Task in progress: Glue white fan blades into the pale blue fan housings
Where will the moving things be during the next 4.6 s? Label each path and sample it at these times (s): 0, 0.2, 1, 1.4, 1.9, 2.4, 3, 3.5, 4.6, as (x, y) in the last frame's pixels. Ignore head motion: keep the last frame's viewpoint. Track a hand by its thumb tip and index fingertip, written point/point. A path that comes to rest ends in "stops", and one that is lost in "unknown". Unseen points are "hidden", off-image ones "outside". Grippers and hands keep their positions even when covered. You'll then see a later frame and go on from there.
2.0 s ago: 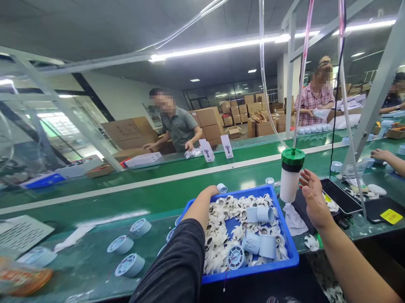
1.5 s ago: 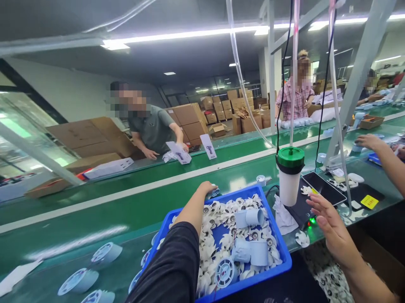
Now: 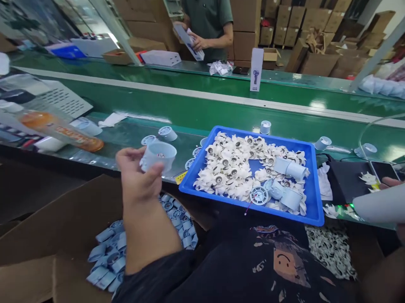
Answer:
white glue dispenser with green cap: hidden outside outside outside outside (401, 182) stops
pale blue fan housing: (158, 157) (228, 186) (306, 237) (310, 239) (304, 234) (221, 174) (220, 168) (264, 216) (276, 232)
white fan blade: hidden hidden hidden hidden hidden hidden hidden (281, 210) (270, 224)
left hand: (166, 158)/(148, 144) (212, 183)/(231, 166) (322, 252)/(308, 228) (324, 251)/(310, 229) (310, 253)/(310, 221) (235, 176)/(223, 162) (232, 174)/(218, 157) (273, 232)/(272, 198) (282, 231)/(283, 210)

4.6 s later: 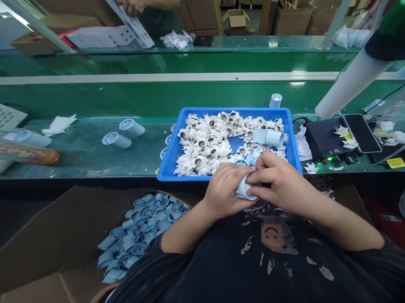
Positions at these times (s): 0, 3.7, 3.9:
white glue dispenser with green cap: (361, 72) hidden (344, 137)
pale blue fan housing: (246, 188) (243, 95) (243, 95)
pale blue fan housing: hidden (110, 146) (225, 178)
left hand: (259, 189)/(257, 171) (134, 149)/(116, 135) (238, 192)/(228, 159)

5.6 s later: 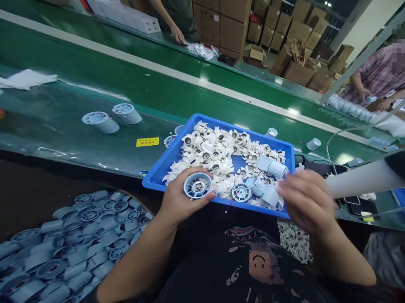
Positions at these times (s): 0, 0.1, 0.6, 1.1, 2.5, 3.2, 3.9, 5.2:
white glue dispenser with green cap: (370, 177) (370, 177) (370, 177) (370, 177) (370, 177) (370, 177) (368, 172) (367, 196)
pale blue fan housing: (198, 186) (199, 184) (194, 184) (200, 183) (237, 188) (256, 150) (264, 135) (264, 135)
pale blue fan housing: (264, 164) (264, 164) (264, 164) (264, 164) (264, 164) (264, 164) (259, 155) (280, 234)
left hand: (215, 191)/(206, 175) (220, 188)/(212, 173) (223, 187)/(218, 172) (221, 187)/(215, 168) (239, 192)/(239, 173) unknown
right hand: (270, 188)/(259, 184) (259, 160)/(252, 159) (253, 152)/(255, 146) (250, 156)/(251, 150) (238, 217)/(235, 198) (299, 238)/(290, 230) (364, 188)/(373, 161) outside/(354, 164)

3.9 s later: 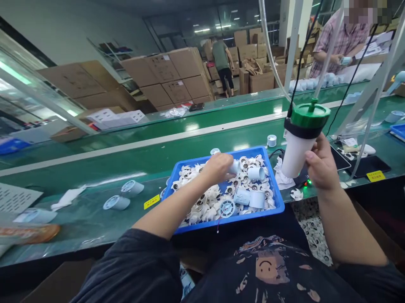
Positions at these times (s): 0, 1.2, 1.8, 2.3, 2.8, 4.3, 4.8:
white glue dispenser with green cap: (301, 140) (272, 167) (287, 158) (296, 154) stops
pale blue fan housing: (233, 167) (257, 229) (259, 227) (172, 204) (173, 198) (202, 207) (199, 143)
white fan blade: hidden hidden hidden hidden (215, 187) (207, 206) (201, 142)
left hand: (233, 175)/(234, 164) (276, 239)/(263, 220) (273, 248)/(267, 211) (185, 203)/(177, 192) (193, 194)/(182, 185) (220, 213)/(211, 191) (206, 143)/(200, 135)
right hand: (305, 154)/(308, 126) (275, 142)/(250, 148) (279, 143)/(260, 137) (219, 195)/(213, 193) (215, 188)/(215, 184) (212, 236)/(208, 213) unknown

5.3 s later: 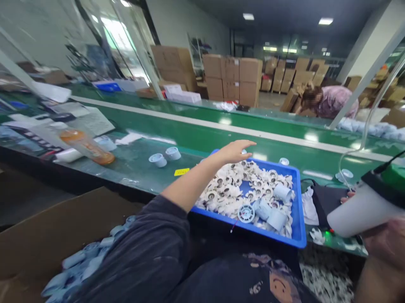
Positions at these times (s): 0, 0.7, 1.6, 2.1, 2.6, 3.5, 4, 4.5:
white glue dispenser with green cap: (370, 205) (366, 221) (330, 192) (341, 191) (351, 199) stops
pale blue fan housing: (246, 214) (229, 196) (275, 243) (273, 240) (210, 188) (197, 188) (243, 227) (249, 232)
white fan blade: hidden hidden hidden hidden hidden (256, 199) (256, 223) (249, 234)
left hand: (249, 157)/(253, 149) (232, 209)/(235, 183) (291, 258)/(279, 241) (281, 265)/(279, 227) (221, 191)/(213, 178) (225, 196)/(217, 175) (256, 243)/(256, 216) (257, 236)/(258, 221)
right hand: (384, 208)/(365, 182) (366, 226)/(361, 206) (334, 206)/(302, 193) (338, 204)/(322, 177) (252, 214)/(243, 210) (257, 206)/(255, 196) (258, 229)/(254, 219) (247, 234)/(245, 228)

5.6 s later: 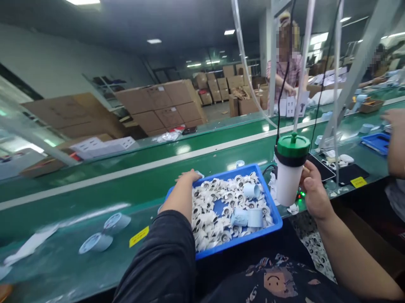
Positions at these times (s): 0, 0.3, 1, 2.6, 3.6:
white glue dispenser with green cap: (290, 169) (289, 167) (261, 156) (293, 171) (293, 171)
pale blue fan housing: (205, 185) (203, 175) stops
pale blue fan housing: (251, 191) (255, 192) (244, 232) (169, 234) (203, 251)
right hand: (308, 176)/(300, 159) (287, 181)/(289, 159) (251, 183)/(241, 173) unknown

